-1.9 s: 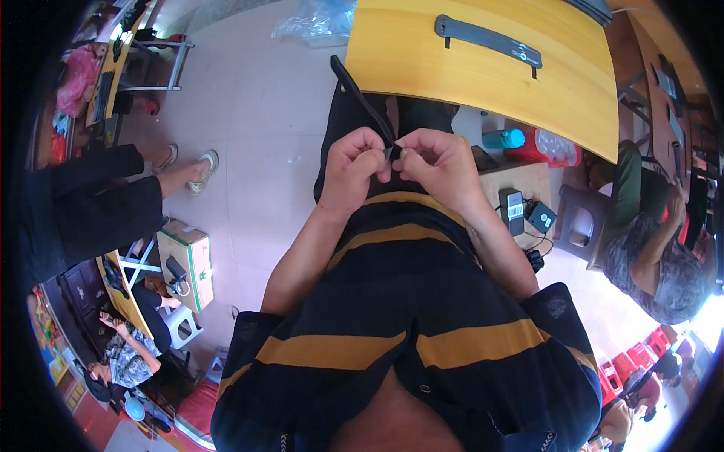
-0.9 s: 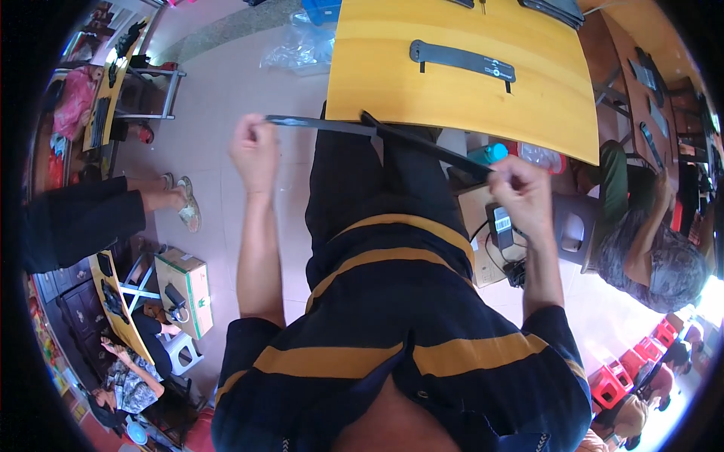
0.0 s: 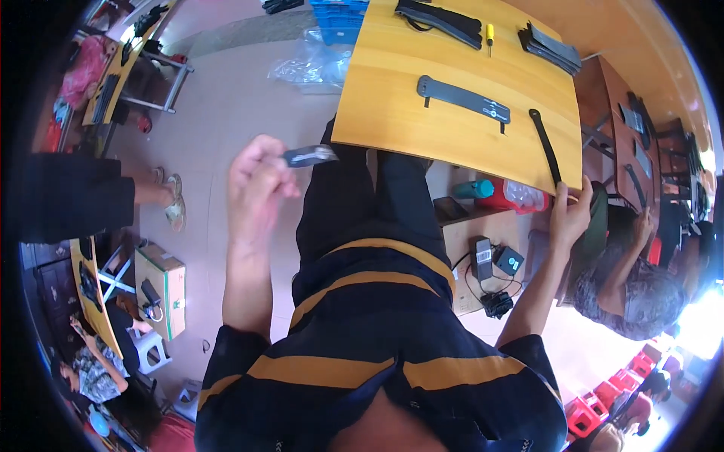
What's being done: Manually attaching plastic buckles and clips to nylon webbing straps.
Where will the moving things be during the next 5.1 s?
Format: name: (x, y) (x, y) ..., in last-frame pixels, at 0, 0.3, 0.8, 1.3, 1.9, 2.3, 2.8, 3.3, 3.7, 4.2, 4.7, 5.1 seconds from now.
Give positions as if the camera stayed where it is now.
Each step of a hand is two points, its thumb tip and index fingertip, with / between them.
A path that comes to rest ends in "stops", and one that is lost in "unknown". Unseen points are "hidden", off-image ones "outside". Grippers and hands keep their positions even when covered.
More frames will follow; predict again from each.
black hook-and-loop strap with white logo: (310, 156) (391, 172) (415, 173) (421, 176) (449, 138) (454, 120) (460, 117) (462, 115) (463, 115) (461, 115) (460, 126) (462, 114)
left hand: (275, 160)/(282, 156) (364, 168)/(368, 174) (382, 185)/(377, 160) (389, 196)/(394, 201) (396, 127)/(406, 122) (398, 103)/(391, 94) (410, 112)/(414, 101) stops
right hand: (557, 182)/(575, 174) (409, 190)/(418, 154) (439, 157)/(423, 143) (472, 151)/(465, 153) (501, 148)/(493, 150) (504, 136)/(497, 131) (506, 129)/(504, 125) stops

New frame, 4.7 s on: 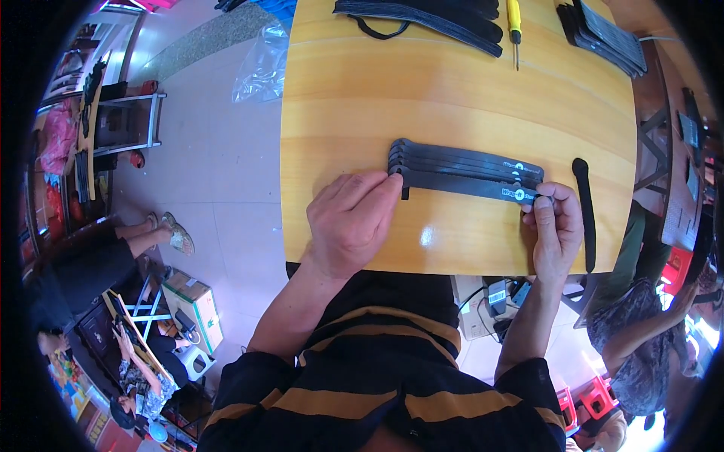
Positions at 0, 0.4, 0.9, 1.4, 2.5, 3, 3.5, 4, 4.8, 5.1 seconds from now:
black hook-and-loop strap with white logo: (468, 186) (468, 186) (467, 186) (467, 187) (465, 172) (470, 167) (453, 160) (463, 169) (468, 176) (468, 176)
right hand: (540, 198)/(540, 185) (542, 196)/(537, 187) (540, 197)/(537, 189) (538, 198)/(537, 190) (541, 176)/(551, 165) (437, 191)/(442, 147) (468, 209)/(487, 160) (488, 215)/(522, 170) stops

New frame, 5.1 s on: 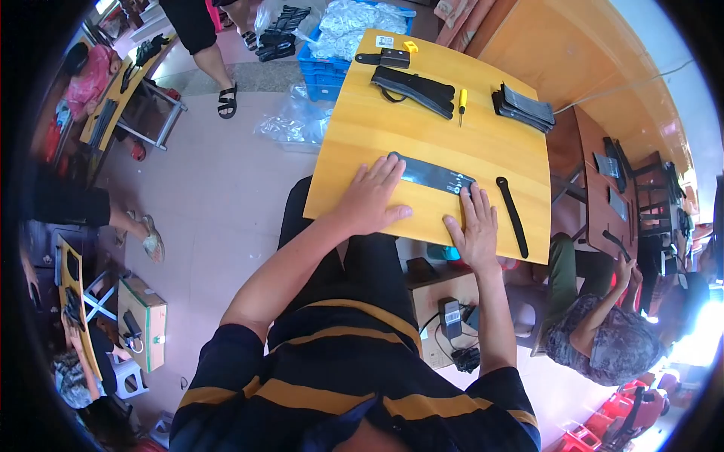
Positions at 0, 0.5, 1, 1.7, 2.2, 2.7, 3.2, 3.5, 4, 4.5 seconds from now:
black hook-and-loop strap with white logo: (515, 216) (515, 216) (515, 216) (515, 216) (515, 216) (510, 208) (454, 263) (420, 278) (399, 271) (440, 275)
black hook-and-loop strap with white logo: (515, 216) (515, 216) (515, 216) (515, 216) (515, 216) (510, 208) (454, 263) (420, 278) (399, 271) (440, 275)
left hand: (407, 210)/(398, 163) (392, 209)/(390, 168) (388, 210)/(388, 168) (385, 211)/(388, 171) (384, 210)/(385, 171) (386, 211)/(391, 170) (420, 231)/(426, 212) (409, 228)/(415, 231) (386, 211)/(390, 217) (406, 314)/(429, 294)
right hand: (446, 218)/(466, 189) (401, 210)/(424, 175) (429, 215)/(456, 185) (384, 213)/(408, 172) (464, 222)/(488, 202) (501, 196)/(510, 196) (473, 239)/(455, 234) (433, 244)/(409, 244) (415, 272)/(388, 274) (457, 265)/(437, 263)

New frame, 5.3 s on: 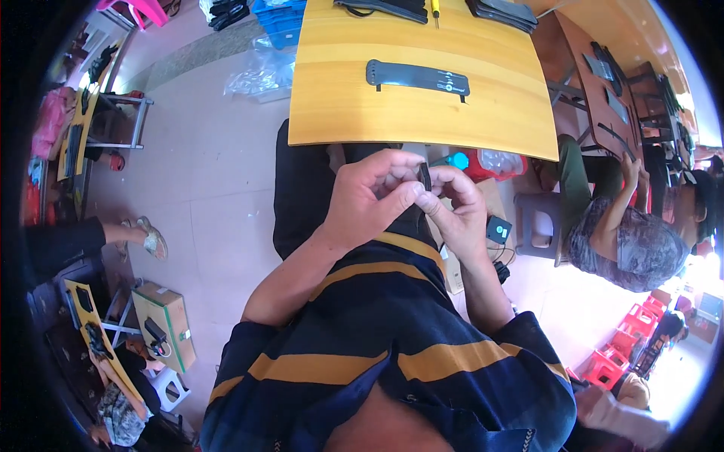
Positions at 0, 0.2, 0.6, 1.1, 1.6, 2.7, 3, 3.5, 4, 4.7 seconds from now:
black hook-and-loop strap with white logo: (425, 179) (421, 179) (409, 179) (417, 188) (412, 189) (393, 176) (389, 178) (398, 181) (398, 181) (402, 185)
black hook-and-loop strap with white logo: (425, 179) (421, 179) (409, 179) (417, 188) (412, 189) (393, 176) (389, 178) (398, 181) (398, 181) (402, 185)
left hand: (418, 188)/(422, 168) (411, 186)/(415, 165) (412, 189)/(415, 167) (411, 197)/(418, 179) (407, 194)/(405, 183) (389, 203)/(388, 199) (381, 206)/(381, 201) (382, 207)/(384, 204) stops
right hand: (413, 196)/(420, 179) (410, 198)/(416, 179) (409, 192)/(415, 175) (425, 186)/(421, 192) (419, 191)/(415, 198) (401, 203)/(405, 206) (393, 208)/(393, 208) stops

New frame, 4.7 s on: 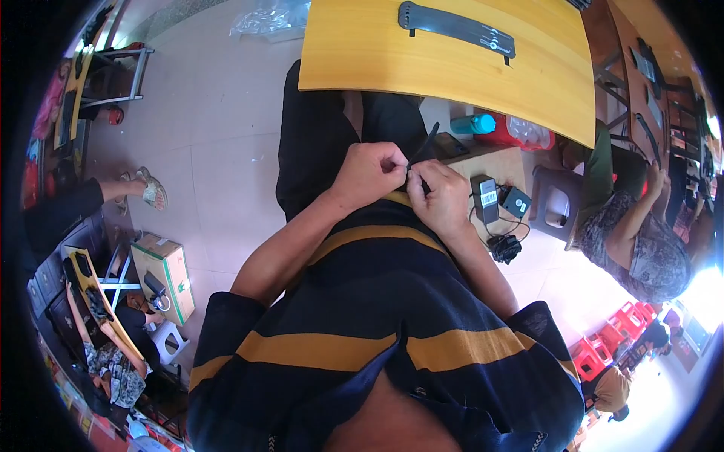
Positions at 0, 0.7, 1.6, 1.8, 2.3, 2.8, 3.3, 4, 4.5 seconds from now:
black hook-and-loop strap with white logo: (427, 145) (427, 142) (421, 144) (417, 136) (406, 137) (272, 146) (201, 114) (454, 121) (468, 102)
black hook-and-loop strap with white logo: (427, 145) (427, 142) (422, 144) (417, 136) (406, 137) (410, 203) (577, 104) (562, 85) (562, 85)
left hand: (400, 168)/(402, 167) (394, 165)/(399, 163) (396, 166)/(395, 165) (398, 166)/(394, 165) (391, 170)/(389, 169) (235, 139)/(234, 143) (178, 139)/(178, 142) (410, 141)/(409, 140) (376, 104)/(367, 79)
right hand: (414, 174)/(414, 173) (409, 175)/(413, 177) (410, 175)/(410, 173) (405, 168)/(405, 179) (398, 173)/(405, 183) (471, 231)/(481, 244) (599, 144)/(587, 154) (440, 145)/(466, 101) (483, 102)/(476, 90)

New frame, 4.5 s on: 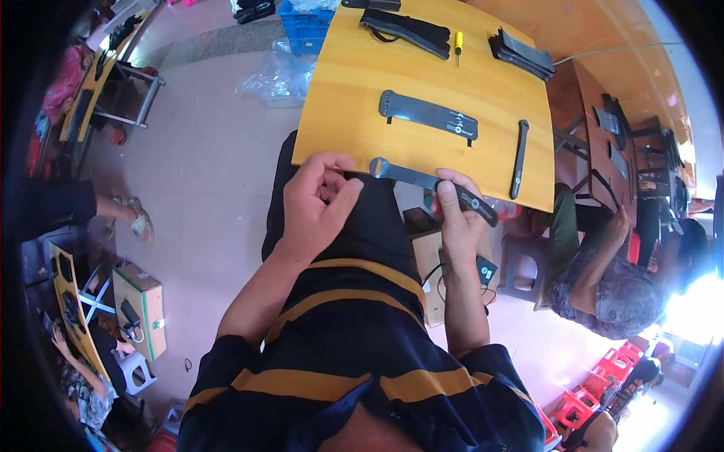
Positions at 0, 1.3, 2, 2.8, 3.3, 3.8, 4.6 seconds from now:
black hook-and-loop strap with white logo: (431, 183) (425, 134) stops
left hand: (355, 184)/(349, 163) (373, 126)/(369, 114) (370, 125)/(373, 108) (372, 125)/(376, 106) stops
right hand: (443, 183)/(439, 173) (472, 147)/(475, 143) (470, 145)/(473, 143) stops

